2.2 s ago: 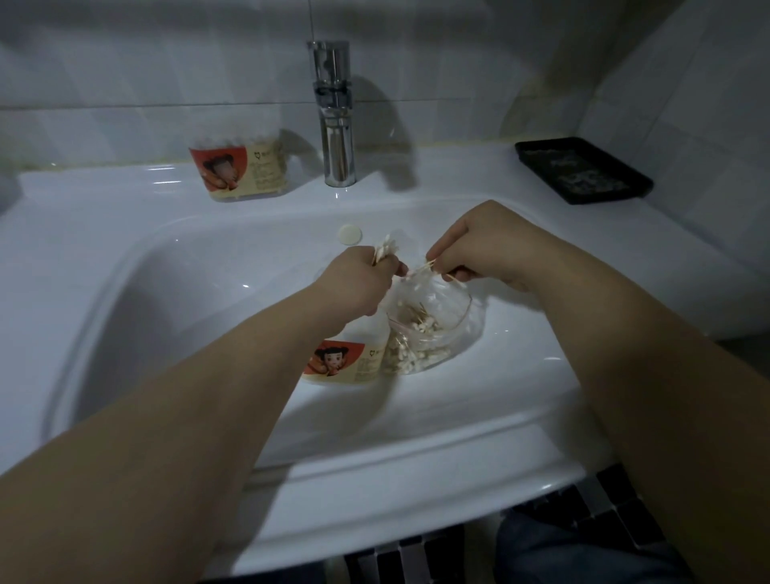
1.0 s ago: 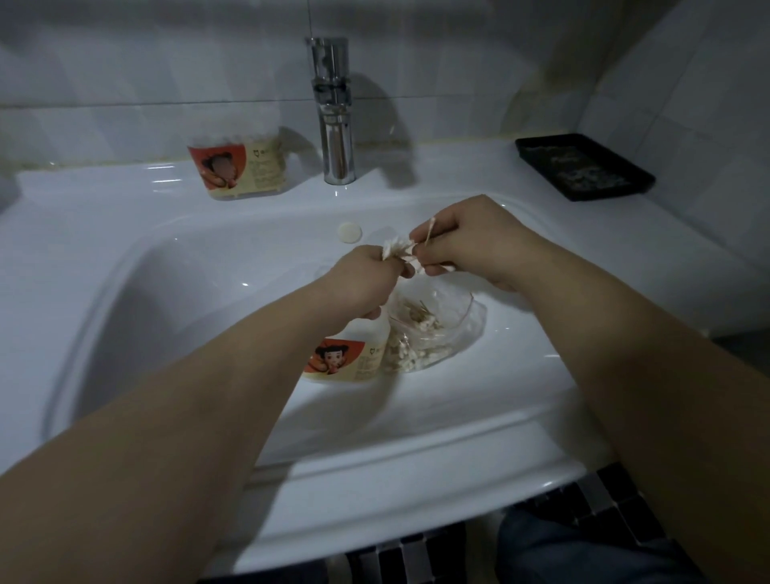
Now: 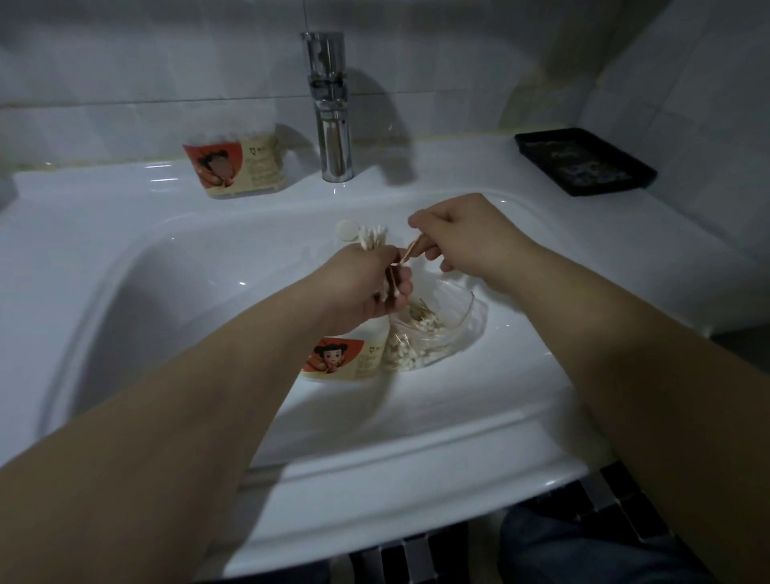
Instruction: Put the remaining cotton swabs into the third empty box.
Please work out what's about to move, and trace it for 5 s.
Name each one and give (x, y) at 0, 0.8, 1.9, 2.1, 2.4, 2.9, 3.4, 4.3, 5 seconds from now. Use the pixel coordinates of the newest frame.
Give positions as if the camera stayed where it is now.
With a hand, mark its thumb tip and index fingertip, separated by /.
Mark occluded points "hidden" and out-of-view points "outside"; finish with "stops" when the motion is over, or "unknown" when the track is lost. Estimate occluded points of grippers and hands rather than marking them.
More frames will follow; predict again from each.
bunch of cotton swabs: (374, 243) (366, 236) (394, 268) (389, 260) (390, 265) (390, 264) (390, 265) (389, 243) (390, 238)
left hand: (393, 251)/(407, 259) (395, 236)/(391, 255) (406, 303)/(390, 299) (403, 291)/(391, 291) (401, 291)/(389, 296) (403, 288)/(390, 300) (403, 281)/(392, 297) (405, 264)/(411, 257) (418, 234)/(426, 255)
right hand: (417, 213)/(409, 233) (419, 271)/(409, 281) (419, 317)/(408, 315) (418, 319)/(421, 324) (423, 317)/(420, 321) (414, 280)/(412, 278) (424, 262)/(412, 261) (426, 255)/(413, 240) (415, 244)/(409, 230)

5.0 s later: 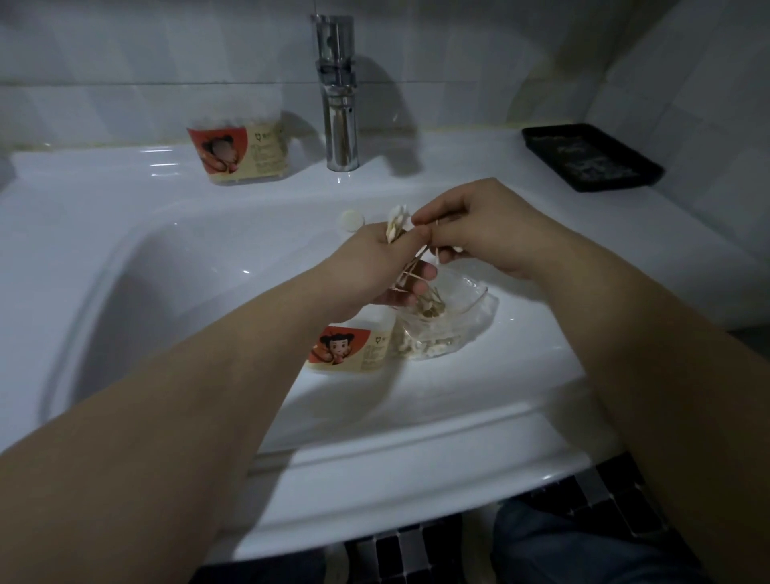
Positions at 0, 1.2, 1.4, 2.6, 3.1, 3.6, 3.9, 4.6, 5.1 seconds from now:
bunch of cotton swabs: (396, 229) (387, 233) (379, 228) (392, 240) (379, 236) (388, 239) (387, 240) (386, 246) (394, 251)
left hand: (425, 225)/(432, 247) (428, 247)/(438, 251) (412, 233)/(414, 241) (409, 251)/(413, 263) (405, 252)/(390, 256) (410, 257)/(394, 260) (407, 257)/(395, 260) (415, 275)/(387, 270) (415, 275)/(403, 280)
right hand: (421, 235)/(415, 221) (430, 236)/(411, 202) (418, 230)/(411, 214) (402, 255)/(373, 211) (439, 277)/(408, 284) (423, 310)/(429, 312) (421, 305)/(417, 314) (437, 283)/(425, 296) (425, 256)/(410, 251)

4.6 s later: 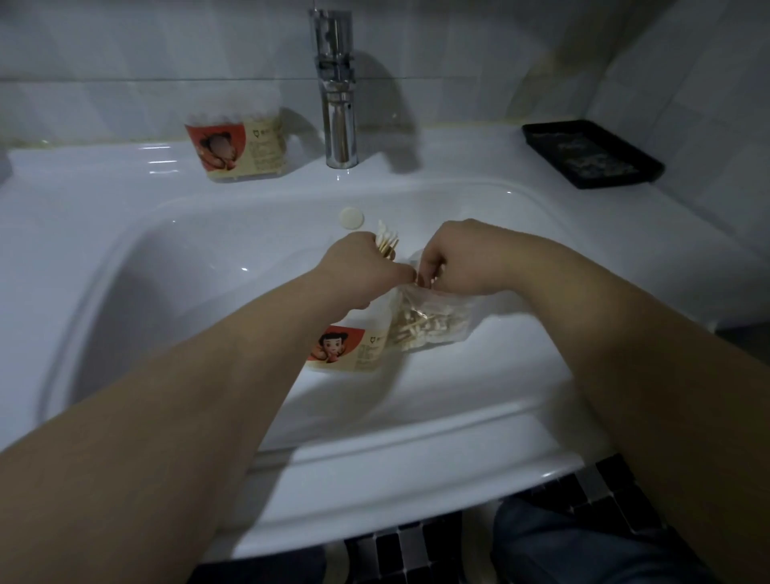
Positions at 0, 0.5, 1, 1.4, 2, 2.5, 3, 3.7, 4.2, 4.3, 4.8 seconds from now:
bunch of cotton swabs: (385, 243) (393, 248) (387, 233) (400, 237) (402, 236) (390, 229) (397, 231) (369, 229) (377, 230) (379, 230) (386, 235)
clear plastic bag of cotton swabs: (431, 312) (436, 303) (436, 312) (437, 314) (437, 314) (437, 314) (437, 314) (437, 314) (433, 325) stops
left hand: (415, 273)/(387, 267) (414, 272)/(402, 278) (408, 236)/(398, 258) (427, 240)/(424, 262) (425, 249)/(430, 259) (417, 233)/(421, 243) (421, 231)/(432, 247) (392, 201)/(394, 223) (403, 209)/(405, 232) (406, 212)/(406, 233) (412, 230)/(415, 250)
right hand: (436, 280)/(424, 293) (424, 253)/(409, 248) (422, 248)/(415, 241) (428, 226)/(425, 212) (435, 221)/(435, 207) (432, 228)/(428, 207) (420, 224)/(404, 209) (432, 303)/(409, 299) (422, 315)/(425, 313) (424, 315)/(432, 315) (431, 300)/(423, 295)

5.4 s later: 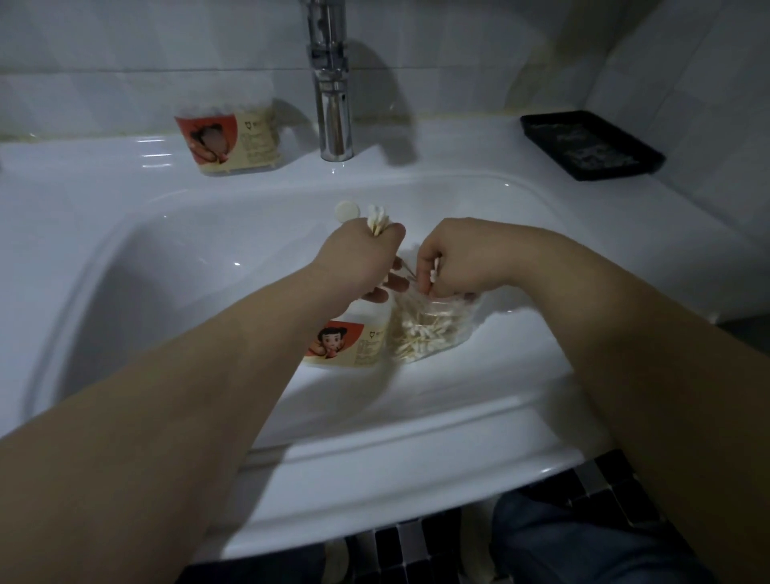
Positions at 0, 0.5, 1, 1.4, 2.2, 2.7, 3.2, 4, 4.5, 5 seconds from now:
bunch of cotton swabs: (377, 225) (387, 234) (397, 233) (399, 236) (407, 242) (405, 241) (372, 211) (387, 226) (380, 219) (377, 216)
left hand: (398, 223)/(403, 238) (409, 233)/(411, 247) (427, 238)/(428, 250) (416, 245)/(423, 256) (435, 253)/(432, 268) (420, 251)/(424, 271) (401, 203)/(405, 224) (402, 252)/(415, 242) (418, 216)/(410, 239) (404, 216)/(404, 233)
right hand: (435, 287)/(421, 291) (434, 239)/(429, 232) (432, 235)/(430, 223) (433, 222)/(435, 197) (429, 224)/(424, 185) (440, 204)/(445, 166) (425, 229)/(412, 192) (435, 222)/(428, 179) (428, 243)/(411, 193) (414, 256)/(410, 202)

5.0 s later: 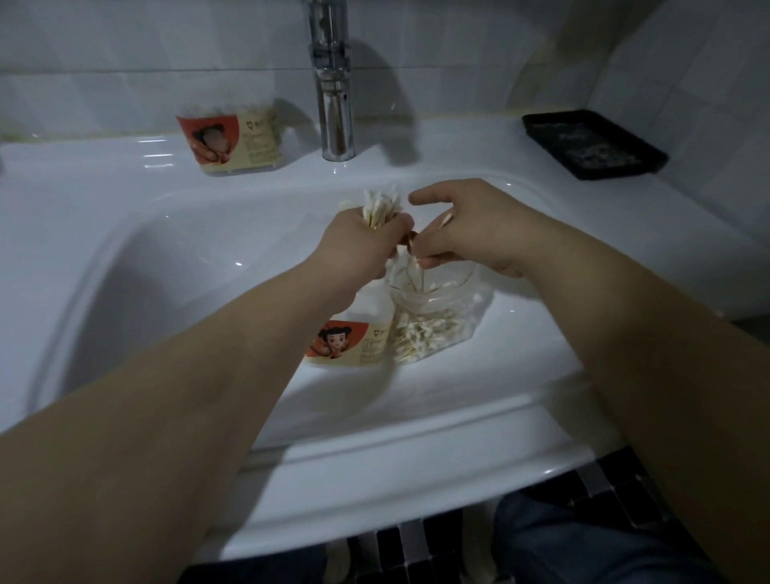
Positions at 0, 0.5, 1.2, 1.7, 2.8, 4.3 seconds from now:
bunch of cotton swabs: (379, 216) (384, 219) (388, 220) (379, 237) (383, 256) (379, 231)
clear plastic bag of cotton swabs: (436, 309) (436, 309) (436, 309) (436, 309) (436, 309) (433, 325)
left hand: (405, 216)/(406, 233) (415, 232)/(411, 230) (416, 227)/(421, 235) (395, 221)/(421, 239) (404, 241)/(429, 247) (410, 208)/(406, 233)
right hand: (416, 256)/(412, 201) (425, 237)/(422, 202) (417, 215)/(389, 196) (362, 308)/(370, 178) (370, 301)/(354, 210) (429, 312)/(439, 314)

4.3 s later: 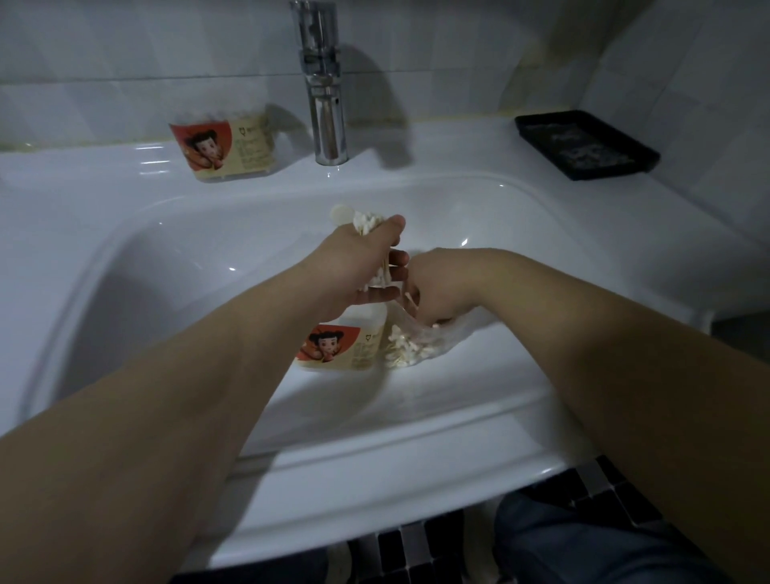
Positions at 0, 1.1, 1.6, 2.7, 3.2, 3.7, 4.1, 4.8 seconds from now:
left hand: (402, 212)/(399, 236) (411, 238)/(412, 246) (405, 257)/(405, 249) (398, 250)/(400, 239) (424, 234)/(419, 244) (407, 241)/(412, 244) (415, 239)/(417, 252) (407, 219)/(410, 234)
right hand: (423, 314)/(433, 316) (434, 247)/(424, 241) (441, 233)/(430, 222) (433, 238)/(430, 220) (423, 246)/(411, 227) (419, 221)/(415, 211) (411, 231)/(377, 221) (417, 318)/(420, 319)

